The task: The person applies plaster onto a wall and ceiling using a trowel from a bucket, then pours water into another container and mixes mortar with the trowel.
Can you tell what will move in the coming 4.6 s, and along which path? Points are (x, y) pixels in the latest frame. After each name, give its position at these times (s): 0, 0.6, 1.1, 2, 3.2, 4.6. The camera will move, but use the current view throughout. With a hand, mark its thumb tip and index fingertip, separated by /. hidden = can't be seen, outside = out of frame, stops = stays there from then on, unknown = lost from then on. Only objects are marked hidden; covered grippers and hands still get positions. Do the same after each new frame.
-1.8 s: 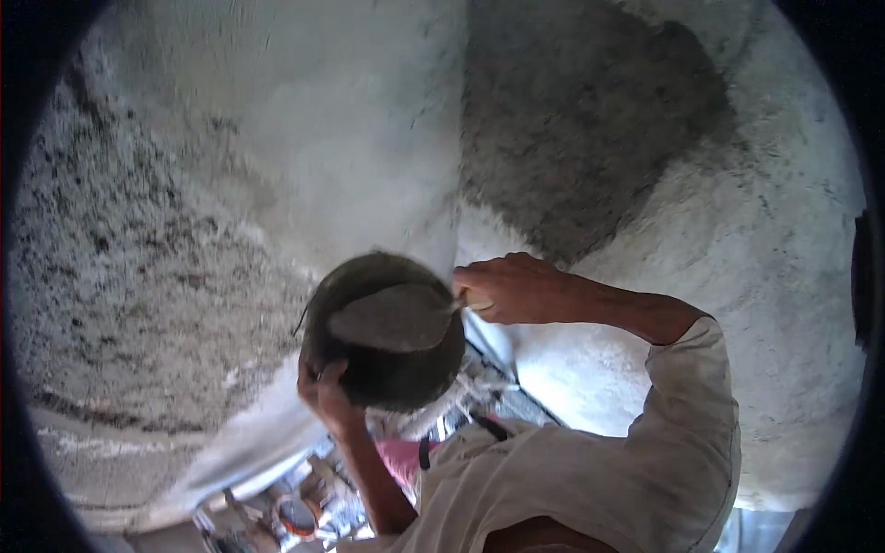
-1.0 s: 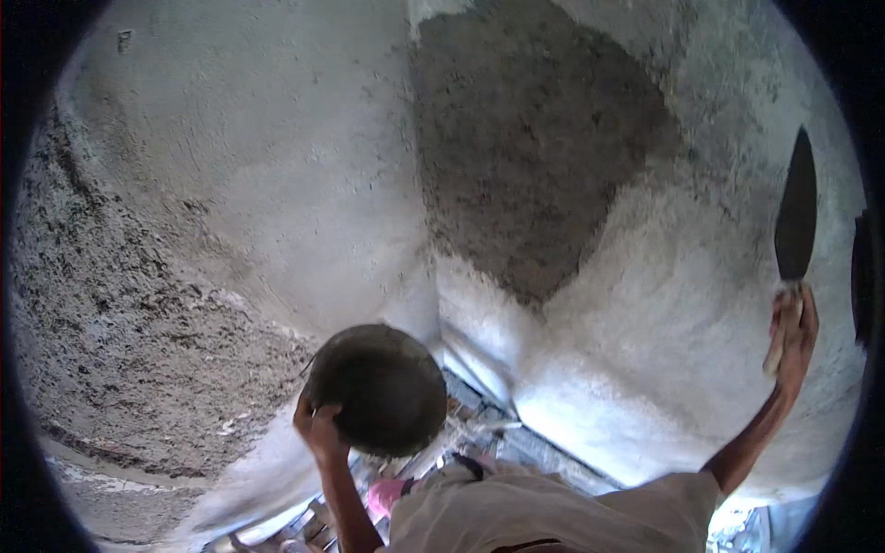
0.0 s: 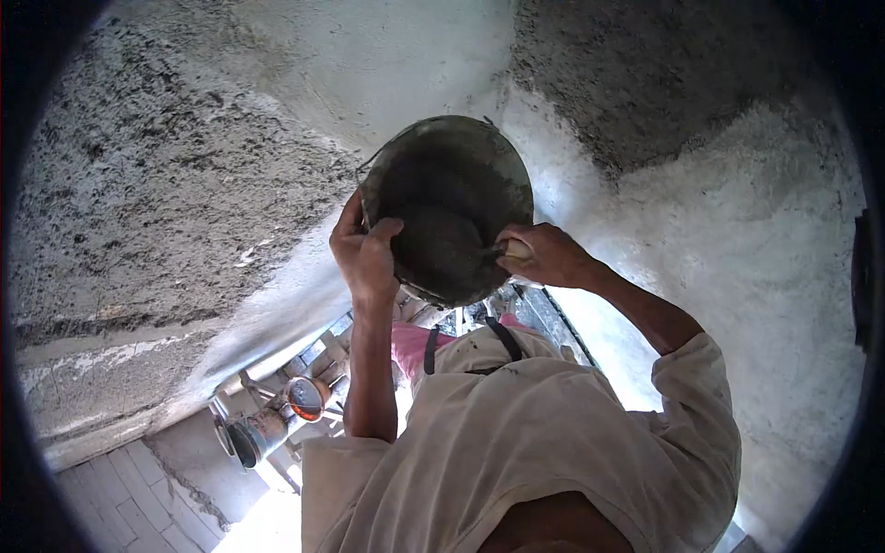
green mortar-stained bucket: (447, 209) (368, 234) (362, 248) (437, 184) (377, 218) (462, 205)
wooden-handled pointed trowel: (467, 250) (310, 143) hidden (491, 199) hidden (477, 247)
left hand: (397, 224)/(383, 183) (321, 274)/(295, 238) (320, 296)/(296, 256) (400, 204)/(380, 154) (323, 279)/(287, 238) (412, 220)/(397, 172)
right hand: (501, 262)/(500, 245) (441, 149)/(421, 98) unknown

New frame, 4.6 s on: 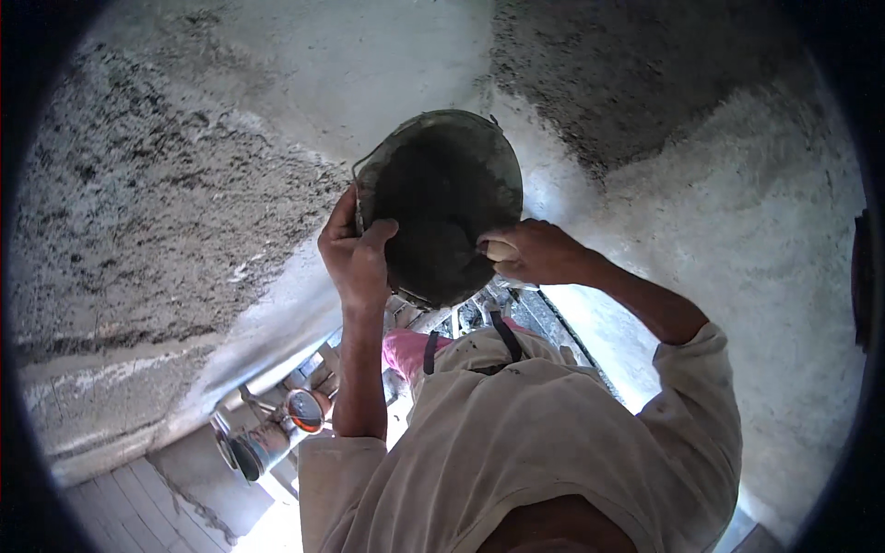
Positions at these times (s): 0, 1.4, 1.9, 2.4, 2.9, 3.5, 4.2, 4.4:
green mortar-stained bucket: (438, 207) (330, 244) (365, 185) (389, 207) (341, 229) (366, 188) (407, 174) (371, 207)
wooden-handled pointed trowel: (459, 249) hidden (487, 149) (433, 236) (368, 233) hidden (551, 227) (423, 164)
left hand: (390, 225)/(374, 179) (282, 308)/(261, 276) (327, 223)/(302, 185) (369, 247)/(343, 189) (286, 290)/(264, 254) (284, 279)/(256, 228) (355, 207)/(335, 168) (317, 258)/(293, 219)

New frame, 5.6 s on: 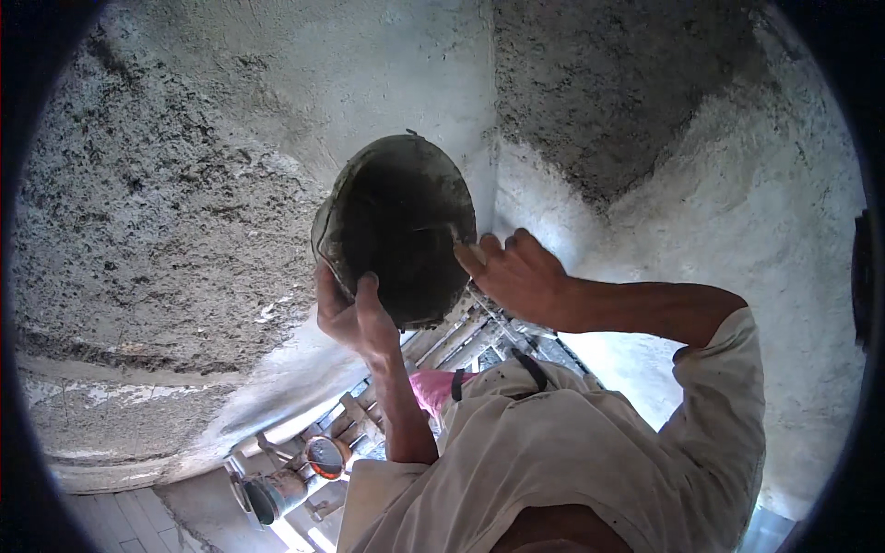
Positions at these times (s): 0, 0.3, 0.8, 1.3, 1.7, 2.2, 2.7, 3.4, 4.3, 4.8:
green mortar-stained bucket: (397, 231) (405, 223) (428, 230) (427, 243) (411, 230) (368, 264) (409, 286) (388, 489) (366, 499) (447, 484)
wooden-handled pointed trowel: (442, 242) (451, 197) (472, 238) (473, 267) (442, 270) (271, 89) hidden (493, 305) (301, 337) (261, 384)
left hand: (369, 278)/(336, 248) (379, 274)/(347, 236) (411, 275)/(384, 227) (425, 290)/(398, 244) (376, 288)/(342, 258) (318, 336)/(296, 302) (338, 345)/(319, 309) (383, 507)/(388, 521) (397, 529)/(394, 521) (461, 512)/(475, 505)
right hand: (498, 266)/(466, 233) (502, 216)/(480, 184) (520, 257)/(509, 228) (510, 278)/(507, 259) (498, 269)/(492, 251) (409, 55)/(388, 22) unknown

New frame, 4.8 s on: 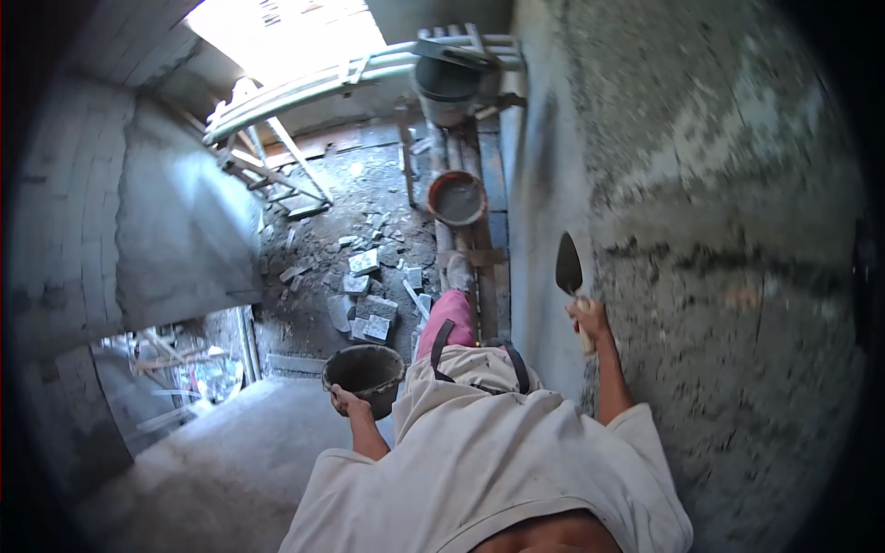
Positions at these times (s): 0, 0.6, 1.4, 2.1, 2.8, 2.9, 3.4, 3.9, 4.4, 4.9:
green mortar-stained bucket: (364, 379) (384, 296) (232, 353) (284, 325) stops
wooden-handled pointed trowel: (573, 283) (575, 266) (545, 215) (426, 218) (541, 201) (541, 202) (541, 170) (486, 87) (501, 108) (509, 99)
left hand: (333, 385)/(333, 387) (361, 334)/(372, 333) (407, 364)/(406, 375) (463, 368)/(448, 370) (368, 328)/(362, 342) (353, 317)/(347, 331) (367, 230)/(350, 238) (415, 148)/(403, 153) (449, 91)/(452, 88) (436, 97)/(437, 99)
right hand: (567, 306)/(574, 304) (578, 286)/(583, 282) (567, 230)/(569, 223) (460, 230)/(463, 220) (546, 223)/(553, 218) (541, 221)/(548, 219) (541, 186)/(551, 187) (483, 92)/(490, 94) (496, 118)/(503, 119) (495, 104)/(495, 94)

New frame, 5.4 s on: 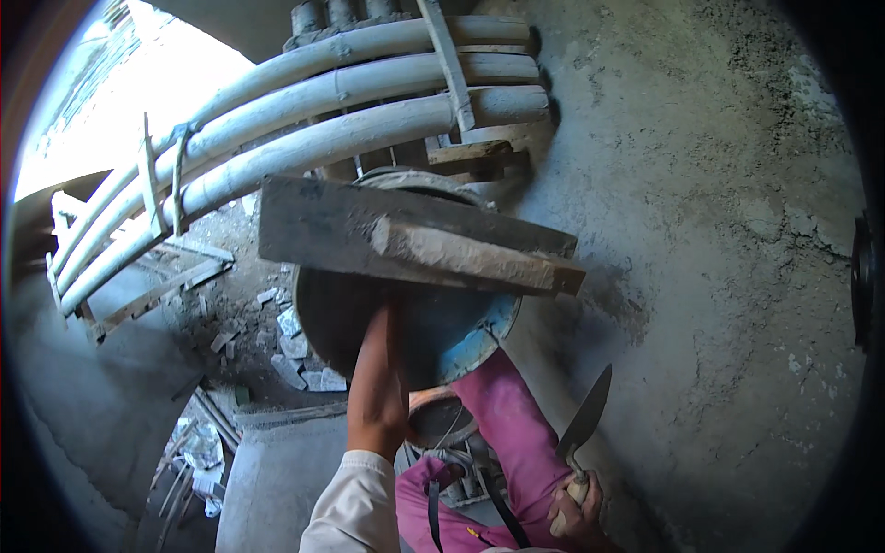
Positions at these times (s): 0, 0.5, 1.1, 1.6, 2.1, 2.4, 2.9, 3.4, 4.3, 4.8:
wooden-handled pointed trowel: (579, 440) (565, 447) (543, 453) (530, 456) (523, 463) (522, 461) (532, 456) (538, 449) (512, 466) (477, 474)
small clear plastic cup: hidden hidden (357, 290) (378, 461) (466, 453) (486, 441) (437, 447) (415, 328) (415, 328) hidden
left hand: (400, 329)/(398, 310) (441, 306)/(440, 286) (400, 328)/(401, 295) (371, 489)/(343, 456) (458, 461)/(455, 448) (476, 445)/(480, 437) (443, 469)/(427, 454) (429, 400)/(395, 374) (479, 450)/(463, 429) (467, 446)/(467, 441)
right hand: (561, 495)/(567, 485) (556, 495)/(561, 488) (537, 496)/(545, 485) (529, 495)/(538, 483) (533, 495)/(540, 488) (535, 494)/(542, 485) (541, 492)/(548, 483) (542, 489)/(550, 479) (535, 494)/(542, 484) (510, 496)/(517, 486)

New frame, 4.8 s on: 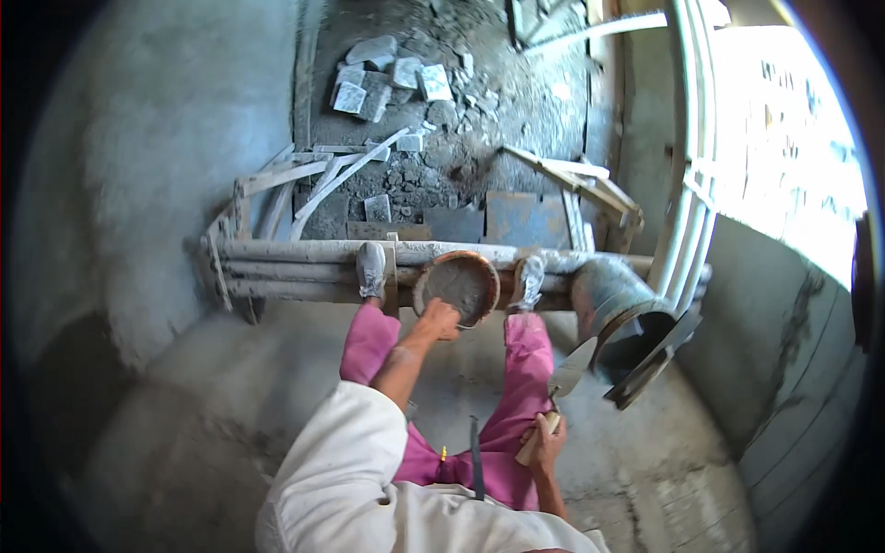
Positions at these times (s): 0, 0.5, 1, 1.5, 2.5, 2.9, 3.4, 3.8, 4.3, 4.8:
wooden-handled pointed trowel: (559, 387) (576, 335) (464, 323) (418, 282) (200, 247) (167, 300) (205, 290) (214, 281) (211, 297) (219, 290)
orange bucket: (456, 289) (365, 283) (283, 325) (254, 394) (223, 338) (228, 296) stops
left hand: (454, 333)/(449, 327) (377, 321)/(382, 321) (268, 341)/(282, 340) (236, 402)/(247, 404) (216, 348)/(226, 349) (222, 303)/(228, 303) (238, 316)/(249, 316) (240, 313)/(250, 306) stops
right hand: (547, 415)/(550, 416) (569, 365)/(571, 360) (476, 356)/(483, 347) (423, 302)/(440, 296) (184, 253)/(196, 224) (160, 299)/(156, 284) (207, 290)/(202, 285) (214, 283)/(214, 279) (199, 291)/(198, 286) (214, 282)/(213, 277)

